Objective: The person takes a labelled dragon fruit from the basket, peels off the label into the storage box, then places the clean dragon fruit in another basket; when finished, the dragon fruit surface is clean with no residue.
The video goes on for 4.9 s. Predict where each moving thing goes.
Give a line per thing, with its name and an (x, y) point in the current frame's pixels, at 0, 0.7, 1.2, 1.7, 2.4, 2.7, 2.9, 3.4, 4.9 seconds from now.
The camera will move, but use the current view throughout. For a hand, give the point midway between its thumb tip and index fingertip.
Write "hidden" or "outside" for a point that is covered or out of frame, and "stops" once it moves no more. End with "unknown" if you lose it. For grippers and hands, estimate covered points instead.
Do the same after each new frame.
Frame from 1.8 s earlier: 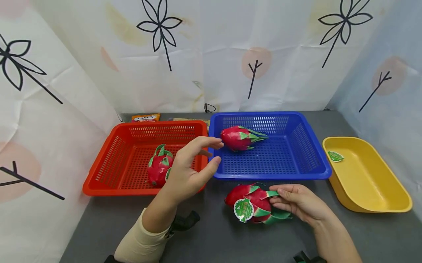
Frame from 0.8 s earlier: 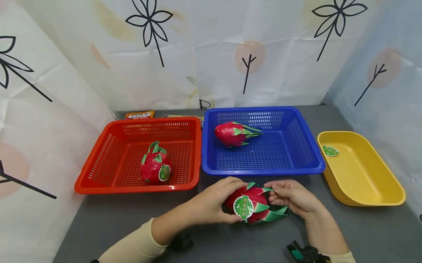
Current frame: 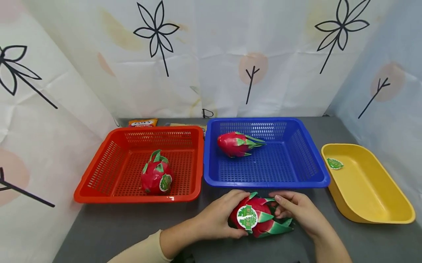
elongated dragon fruit: (257, 216) (259, 217) (254, 213) (256, 209) (256, 207) (255, 206) (254, 206) (245, 209) (257, 211)
green and white round label: (247, 217) (247, 218) (247, 216) (247, 213) (247, 212) (245, 210) (246, 210) (253, 201) (358, 157)
right hand: (273, 198) (292, 200) (265, 213) (257, 225) (246, 224) (245, 218) (245, 217) (255, 214) (360, 166)

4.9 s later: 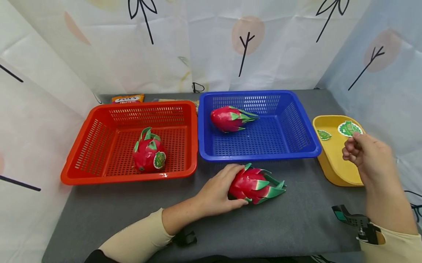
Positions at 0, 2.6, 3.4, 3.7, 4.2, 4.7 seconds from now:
green and white round label: (349, 129) (332, 153) hidden hidden (334, 152) (334, 152)
right hand: (351, 138) (341, 152) (317, 135) (313, 137) (311, 145) (312, 144)

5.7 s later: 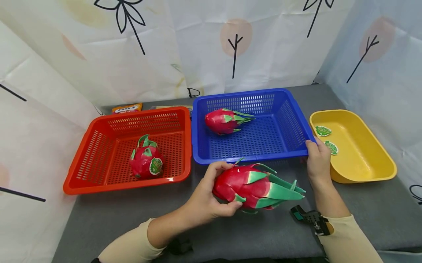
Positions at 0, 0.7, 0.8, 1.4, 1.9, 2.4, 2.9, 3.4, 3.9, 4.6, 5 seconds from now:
elongated dragon fruit: (251, 187) (243, 146) (241, 141) (235, 139) (236, 144) (236, 145) (233, 148) (202, 152) stops
left hand: (236, 186) (219, 144) (217, 139) (224, 135) (226, 138) (225, 139) (219, 140) (201, 128) (154, 117) (124, 115) (122, 114)
right hand: (306, 139) (307, 141) (307, 142) (307, 142) (307, 143) (306, 141) (307, 140) (309, 136) (259, 122) (202, 126) (178, 132)

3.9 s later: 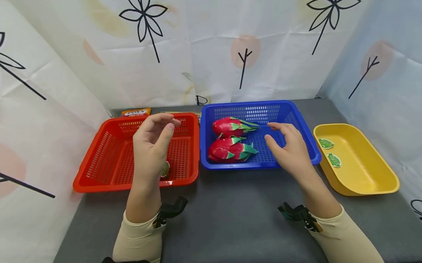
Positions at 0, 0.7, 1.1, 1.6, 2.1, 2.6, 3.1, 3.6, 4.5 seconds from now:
round dragon fruit: (155, 163) (155, 163) (155, 163) (155, 163) (151, 163) (151, 163) (146, 152) (162, 138) (230, 169)
green and white round label: (165, 169) (165, 169) (165, 169) (165, 169) (162, 171) (156, 174) (149, 162) (168, 149) (241, 182)
left hand: (171, 120) (144, 116) (143, 116) (131, 114) (129, 115) (127, 115) (119, 119) (115, 123) (140, 123)
right hand: (267, 130) (212, 131) (189, 136) (163, 151) (151, 156) (151, 160) (149, 143) (172, 129) (246, 159)

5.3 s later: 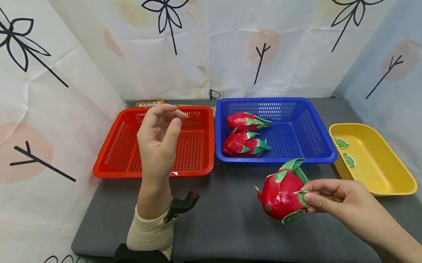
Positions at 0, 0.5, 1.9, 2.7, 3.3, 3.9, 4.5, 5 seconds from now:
round dragon fruit: (283, 194) (283, 202) (257, 185) (254, 180) (253, 179) stops
green and white round label: (293, 216) (294, 222) (257, 194) (249, 188) (248, 189) (248, 189) (245, 190) (248, 193)
left hand: (174, 113) (177, 113) (251, 190) (250, 182) stops
right hand: (302, 193) (301, 201) (262, 176) (255, 183) (250, 187) (249, 187) (247, 191) (253, 192)

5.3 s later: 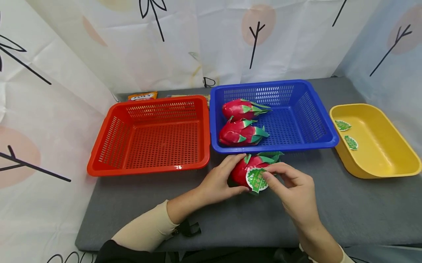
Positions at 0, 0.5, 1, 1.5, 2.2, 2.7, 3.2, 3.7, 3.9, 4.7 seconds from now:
green and white round label: (257, 180) (292, 159) (341, 140) (379, 141) hidden hidden hidden (362, 164) stops
right hand: (265, 173) (302, 151) (353, 138) (392, 140) unknown

